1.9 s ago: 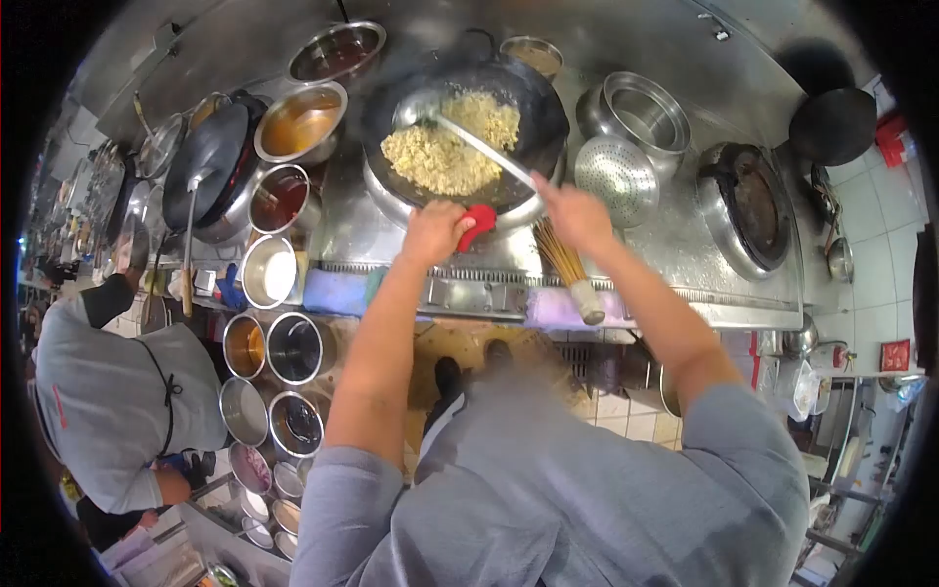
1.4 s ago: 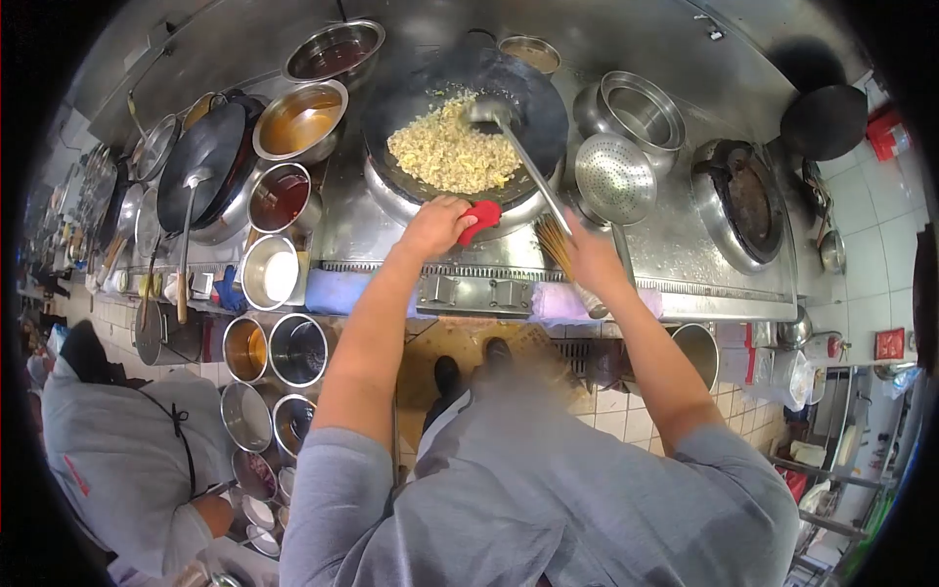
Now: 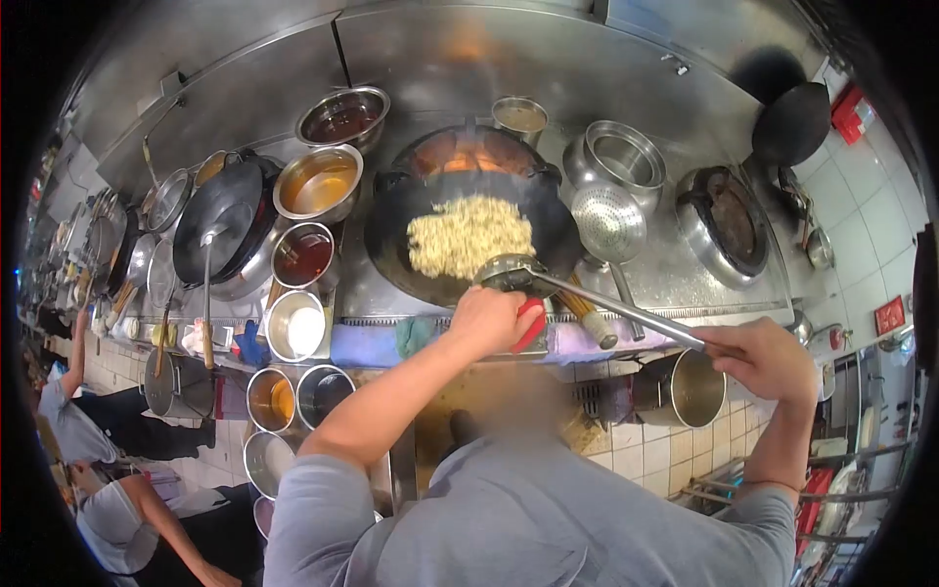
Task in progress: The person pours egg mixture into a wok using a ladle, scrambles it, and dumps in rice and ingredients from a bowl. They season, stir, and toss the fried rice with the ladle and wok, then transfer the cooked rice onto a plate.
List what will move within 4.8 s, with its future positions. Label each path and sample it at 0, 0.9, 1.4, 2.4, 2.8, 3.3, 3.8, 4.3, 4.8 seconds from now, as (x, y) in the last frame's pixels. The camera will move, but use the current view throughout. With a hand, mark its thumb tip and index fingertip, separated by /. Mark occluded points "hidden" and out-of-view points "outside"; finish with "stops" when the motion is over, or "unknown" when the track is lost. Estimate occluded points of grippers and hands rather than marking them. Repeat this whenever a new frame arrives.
black wok: (471, 239) (473, 197) (473, 197) (481, 189) (477, 189) (475, 186) (471, 251) (477, 212) (482, 220)
steel ladle with wooden handle: (602, 301) (602, 192) (529, 204) (500, 237) (496, 209) (491, 226) (583, 330) (528, 273) (526, 238)
red cloth: (528, 321) (524, 324) (492, 339) stops
green cloth: (417, 336) (417, 336) (424, 332) (464, 266) (464, 263) (462, 261) (457, 337) (472, 296) (471, 316)
egg fried rice: (469, 238) (468, 201) (475, 198) (492, 185) (491, 186) (486, 187) (471, 232) (470, 203) (476, 179)
left hand: (535, 304)/(510, 312) (519, 323)/(515, 311) (422, 339)/(400, 305) (468, 253)/(467, 257) (471, 251)/(473, 253) (472, 254)/(473, 257) (504, 343)/(505, 340) (482, 296)/(483, 296) (496, 308)/(500, 308)
right hand: (705, 355)/(685, 323) (682, 307)/(661, 263) (562, 276)/(559, 249) (551, 285)/(545, 261) (529, 264)/(528, 242) (522, 273)/(526, 252) (660, 383)/(639, 340) (586, 346)/(578, 302) (571, 308)/(559, 273)

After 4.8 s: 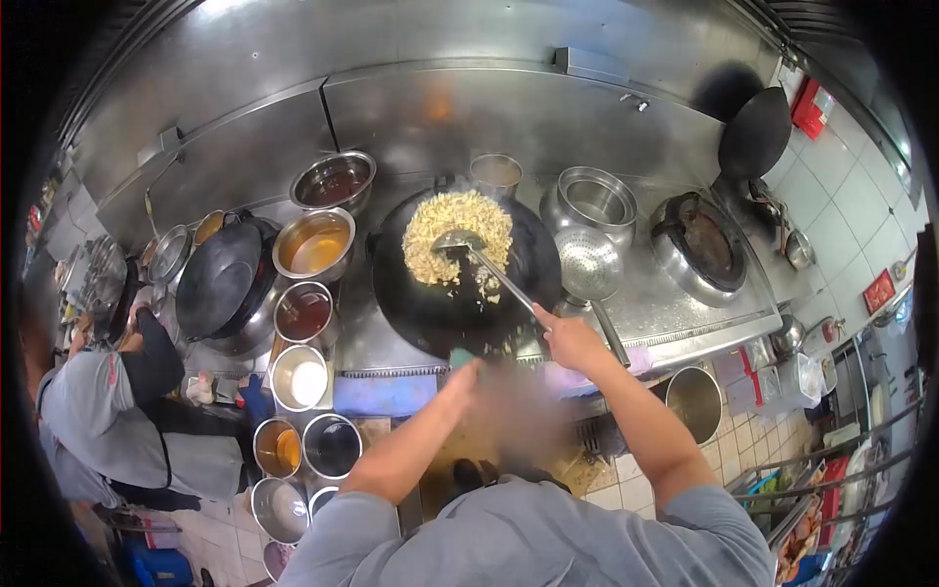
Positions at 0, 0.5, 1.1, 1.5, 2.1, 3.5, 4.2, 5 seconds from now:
black wok: (467, 271) (486, 264) (465, 266) (471, 264) (448, 274) (663, 522) (681, 535) (665, 521)
steel ladle with wooden handle: (506, 283) (552, 306) (539, 300) (525, 323) (481, 356) outside outside outside
green cloth: (462, 360) (478, 365) (477, 352) (450, 368) (452, 370) (612, 546) (643, 526) (624, 520)
egg fried rice: (458, 235) (477, 237) (472, 258) (467, 262) (453, 276) (686, 551) (682, 546) (646, 520)
left hand: (485, 351)/(489, 351) (490, 362)/(481, 356) (481, 327)/(486, 331) (464, 368)/(451, 358) (467, 359)/(472, 362) (601, 529)/(595, 537) (632, 523)/(628, 524) (624, 516)/(618, 518)
right hand: (553, 343)/(539, 312) (563, 341)/(566, 324) (571, 318)/(555, 320) (561, 334)/(542, 339) (501, 385)/(489, 379) outside outside outside

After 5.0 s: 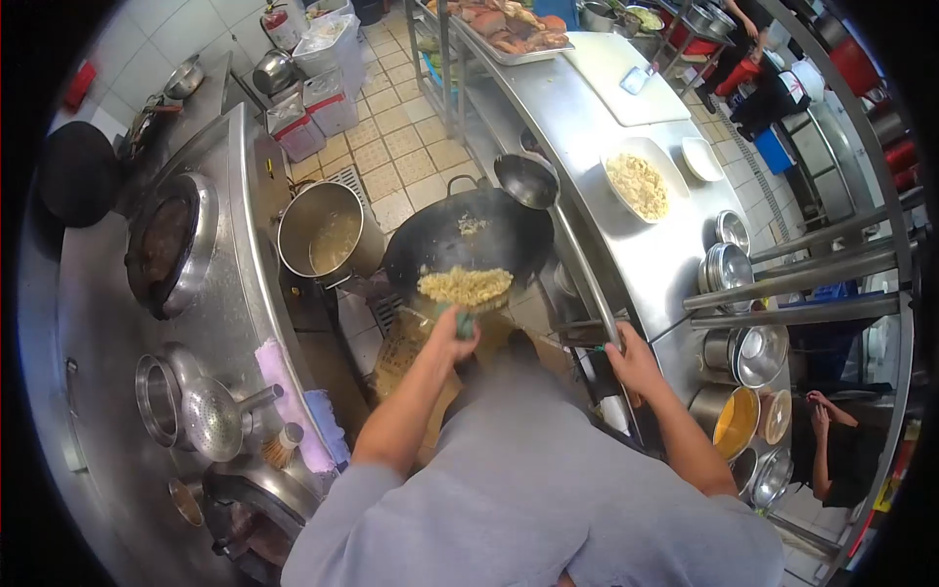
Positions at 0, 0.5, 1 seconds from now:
black wok: (468, 249) (461, 235) (478, 284)
steel ladle with wooden handle: (584, 271) (512, 280) (599, 310)
green cloth: (464, 323) (455, 331) (451, 355)
egg fried rice: (465, 283) (445, 206) (544, 238)
left hand: (462, 308)/(466, 314) (470, 332)/(465, 327) (466, 347)/(467, 350)
right hand: (610, 343)/(616, 334) (536, 305)/(532, 306) (640, 352)/(616, 346)

